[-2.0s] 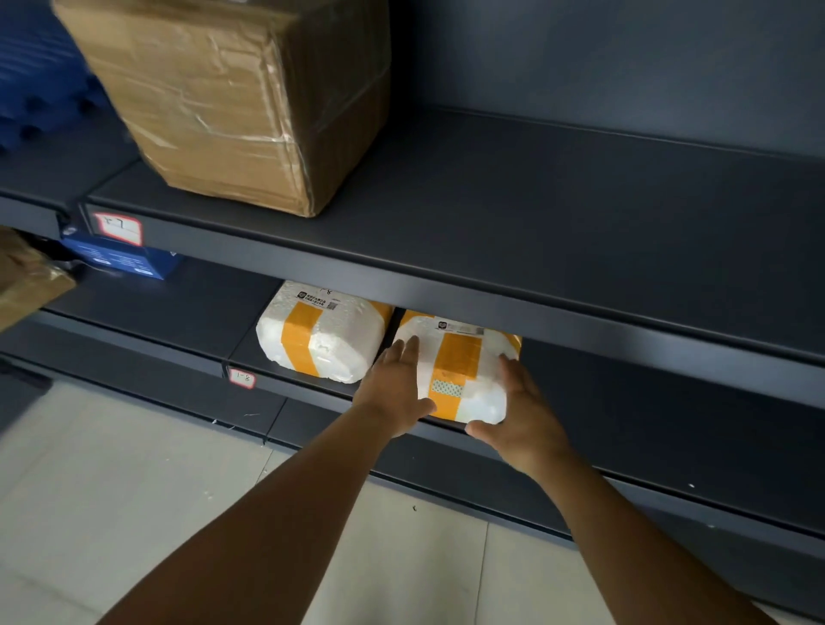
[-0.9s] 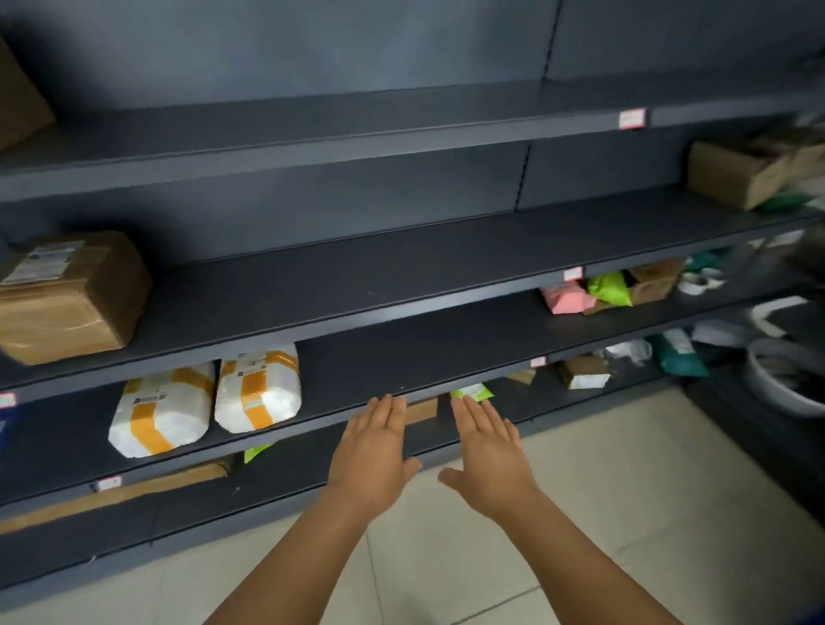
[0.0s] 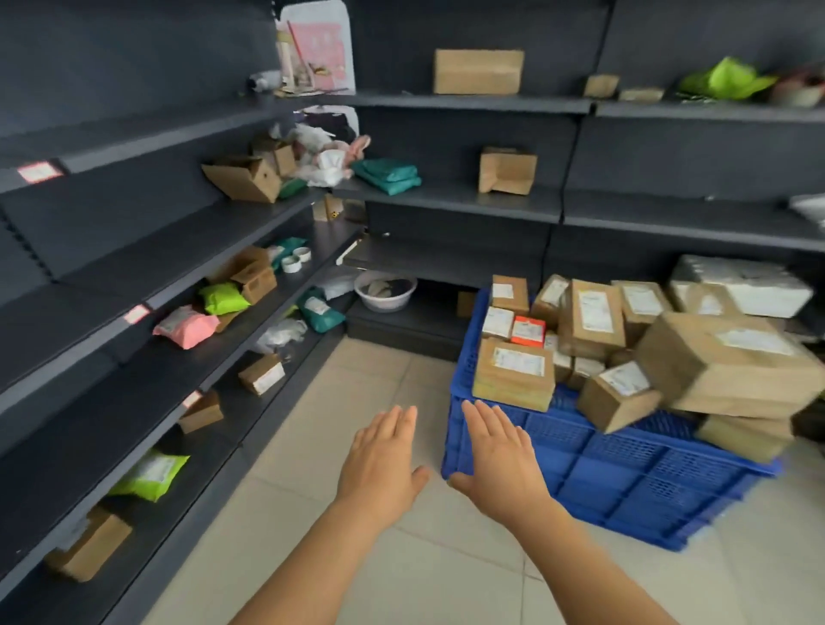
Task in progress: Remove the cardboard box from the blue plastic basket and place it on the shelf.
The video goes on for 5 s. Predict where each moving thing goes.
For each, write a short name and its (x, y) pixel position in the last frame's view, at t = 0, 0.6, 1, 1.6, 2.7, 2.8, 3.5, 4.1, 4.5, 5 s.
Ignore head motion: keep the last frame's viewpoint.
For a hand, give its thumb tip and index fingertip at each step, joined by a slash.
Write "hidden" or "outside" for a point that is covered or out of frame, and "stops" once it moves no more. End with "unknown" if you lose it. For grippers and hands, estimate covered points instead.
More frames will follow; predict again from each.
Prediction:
large cardboard box with torn label: (730, 363) (730, 363) (730, 363) (737, 356) (754, 358) (757, 348) (707, 270) (449, 262) (158, 377) outside
left hand: (431, 452)/(411, 388) (669, 421)/(650, 364) (725, 388)/(711, 344) (724, 343)/(708, 308) (705, 348)/(697, 314) (709, 344)/(700, 308) (691, 311)/(654, 266) (452, 339)/(387, 293) (141, 493)/outside outside
right hand: (445, 463)/(468, 389) (690, 435)/(720, 382) (751, 417)/(789, 374) (755, 370)/(809, 354) (726, 371)/(813, 368) (736, 368)/(822, 360) (743, 323)/(802, 273) (502, 329)/(529, 244) (235, 441)/(256, 313) outside

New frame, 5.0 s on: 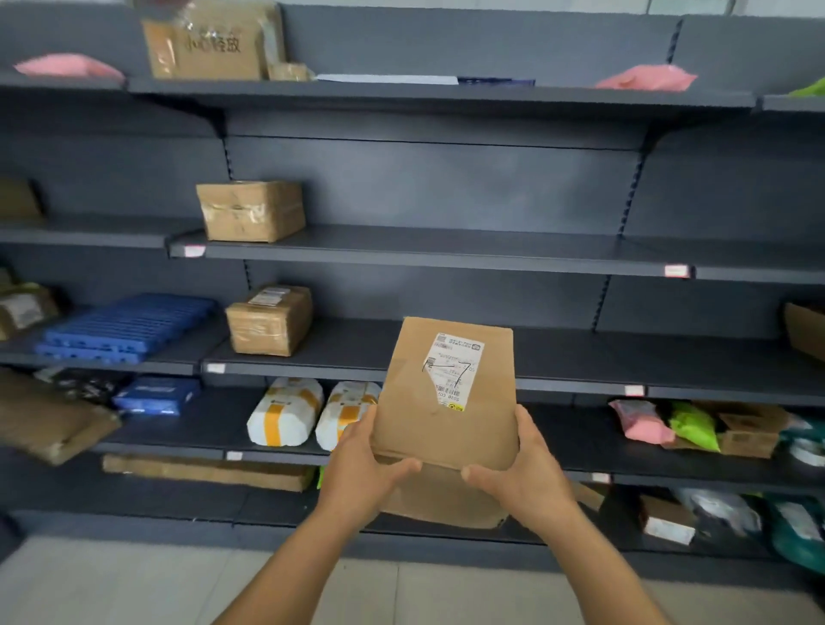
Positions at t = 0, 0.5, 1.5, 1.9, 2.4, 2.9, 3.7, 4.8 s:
large cardboard box with torn label: (446, 415) (380, 353) (342, 316) (332, 310) (336, 316) (336, 316) hidden hidden
left hand: (419, 456)/(371, 397) (359, 355)/(335, 329) (322, 315)/(324, 302) (321, 332)/(321, 302) (384, 378)/(378, 342) (460, 439)/(465, 390) outside unknown
right hand: (461, 468)/(505, 400) (402, 368)/(419, 334) (356, 322)/(364, 307) (344, 339)/(356, 305) (397, 382)/(409, 344) (475, 454)/(504, 406) outside unknown

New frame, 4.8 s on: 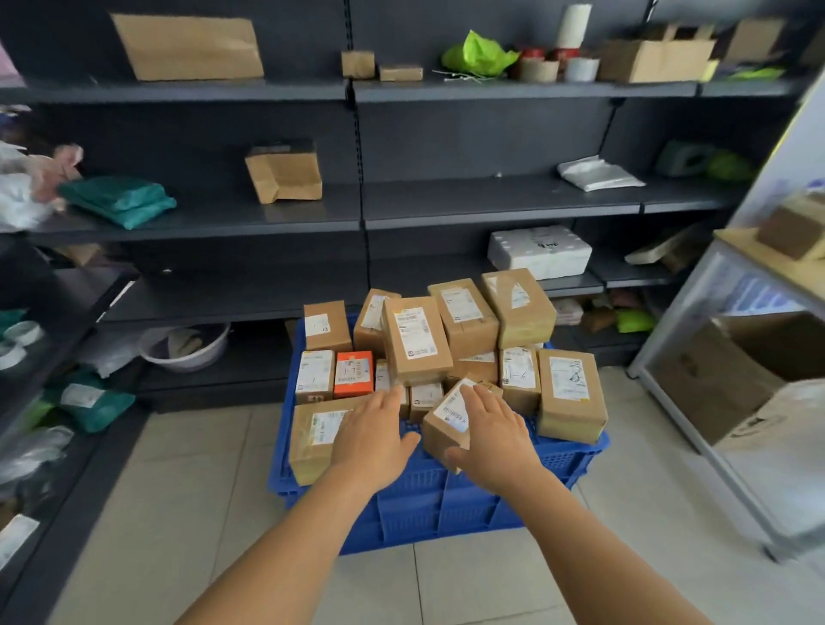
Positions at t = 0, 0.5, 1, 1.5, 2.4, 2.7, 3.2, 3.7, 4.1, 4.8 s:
cardboard box marked 1-8 above its label: (416, 338) (416, 338) (417, 337) (414, 344) (321, 370) (294, 418) (311, 478) (313, 500) (314, 507) outside
yellow-taped cardboard box marked 1-8: (322, 436) (322, 436) (322, 436) (322, 436) (322, 436) (322, 436) (345, 428) (341, 435) (339, 441) (202, 544)
left hand: (418, 425)/(398, 372) (416, 367)/(395, 329) (417, 349)/(391, 328) (410, 357)/(394, 342) (318, 395)/(301, 393) (308, 430)/(271, 438) (332, 486)/(289, 514) (338, 511)/(302, 539) (331, 534)/(306, 541) outside
right hand: (446, 442)/(464, 377) (444, 376)/(468, 335) (442, 354)/(456, 336) (431, 368)/(445, 351) (351, 374)/(352, 358) (336, 393)/(339, 382) (359, 425)/(351, 403) (363, 438)/(359, 405) (362, 441)/(352, 425) (240, 504)/(221, 484)

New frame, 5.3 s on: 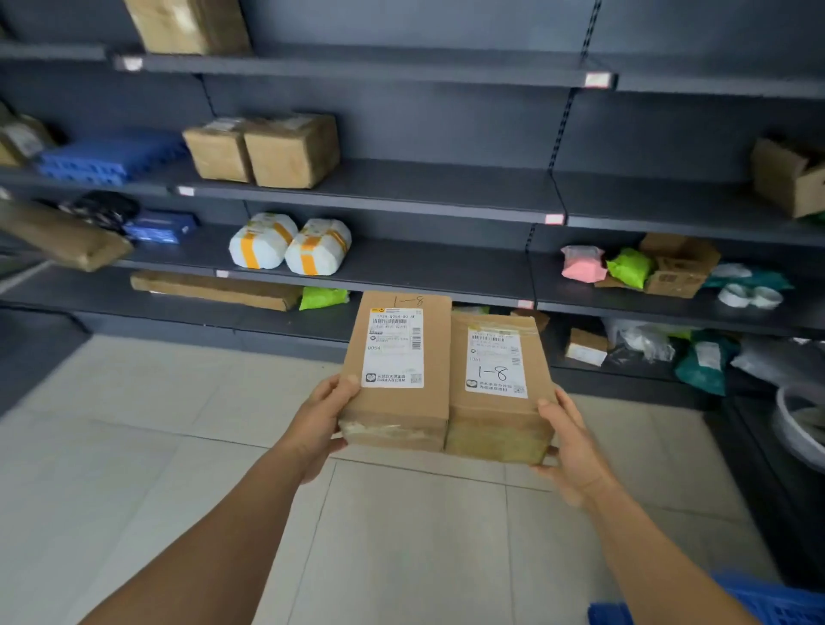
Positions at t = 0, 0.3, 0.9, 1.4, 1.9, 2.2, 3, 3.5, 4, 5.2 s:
cardboard box marked 1-8 above its label: (398, 367) (346, 320) (347, 257) (358, 249) stops
yellow-taped cardboard box marked 1-8: (499, 385) (439, 336) (405, 274) (403, 256) stops
left hand: (358, 380)/(362, 381) (328, 337)/(322, 332) (330, 266)/(326, 268) (345, 251)/(340, 255) (359, 258)/(351, 249) (359, 254)/(352, 243) (383, 253)/(379, 232) (420, 254)/(427, 225) (505, 316)/(533, 279) outside
right hand: (536, 401)/(543, 382) (470, 343)/(475, 332) (424, 271)/(428, 268) (418, 257)/(419, 253) (409, 258)/(422, 252) (406, 259)/(418, 248) (403, 260)/(416, 239) (437, 262)/(466, 237) (520, 347)/(584, 328) outside

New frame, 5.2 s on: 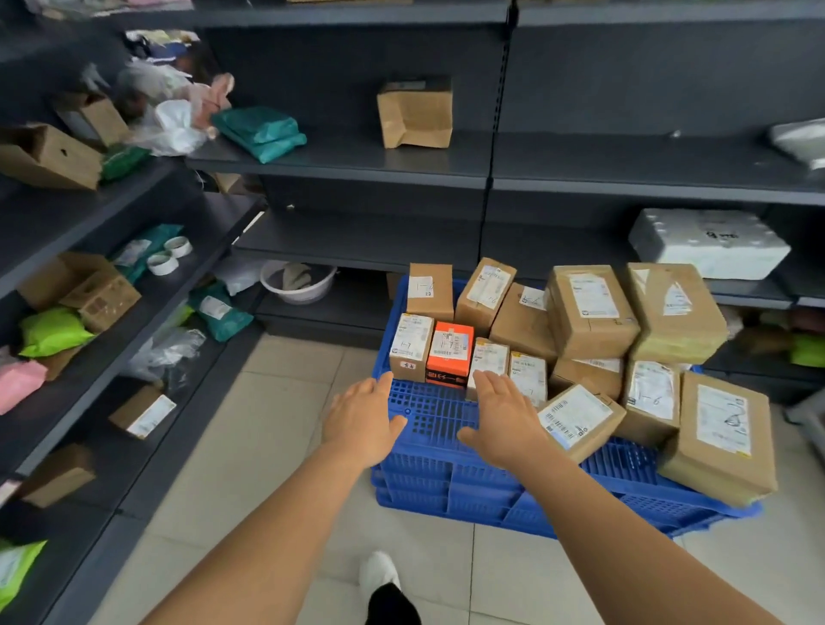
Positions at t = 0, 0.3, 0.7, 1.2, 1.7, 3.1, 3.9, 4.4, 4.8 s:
small cardboard box marked 1-7: (411, 345) (411, 345) (411, 345) (412, 343) (385, 361) outside hidden hidden hidden
small orange box: (450, 353) (450, 353) (450, 353) (450, 351) (427, 357) outside outside outside outside
left hand: (404, 407)/(387, 360) (405, 359)/(394, 327) (404, 348)/(391, 326) (405, 356)/(397, 345) (388, 375)/(379, 368) outside unknown
right hand: (458, 425)/(477, 362) (442, 372)/(464, 333) (441, 359)/(463, 336) (442, 363)/(473, 349) (426, 361)/(435, 357) (26, 446)/(25, 422) outside outside outside

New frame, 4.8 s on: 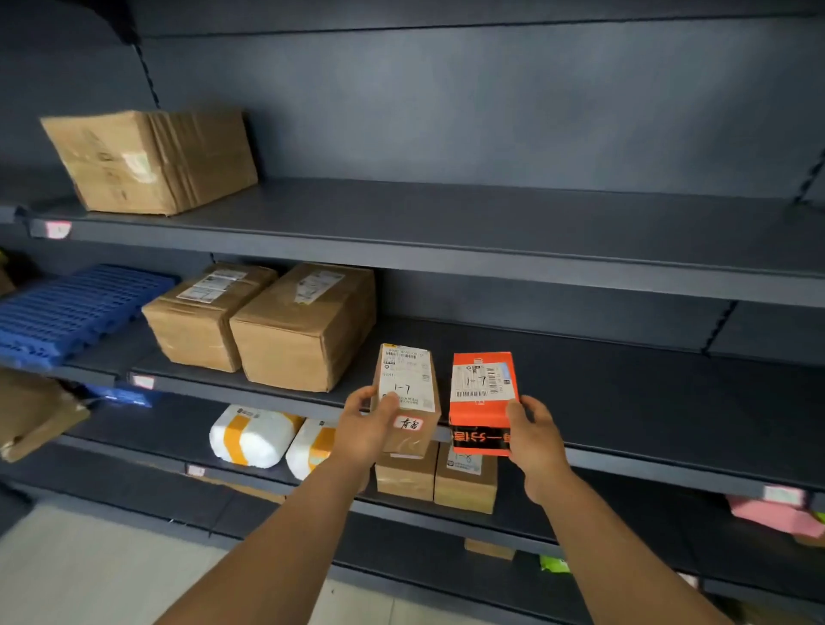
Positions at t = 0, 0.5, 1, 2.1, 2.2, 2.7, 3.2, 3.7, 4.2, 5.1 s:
small cardboard box marked 1-7: (406, 396) (383, 342) (380, 337) (371, 396) (371, 396) hidden hidden hidden hidden hidden
small orange box: (483, 401) (444, 364) (442, 359) (442, 374) (442, 374) (442, 374) hidden hidden hidden hidden
left hand: (393, 393)/(379, 385) (382, 355)/(374, 338) (374, 370)/(398, 337) outside/(565, 534) outside/(606, 604) unknown
right hand: (512, 399)/(515, 396) (468, 360)/(480, 358) (434, 380)/(441, 345) outside/(666, 574) outside unknown

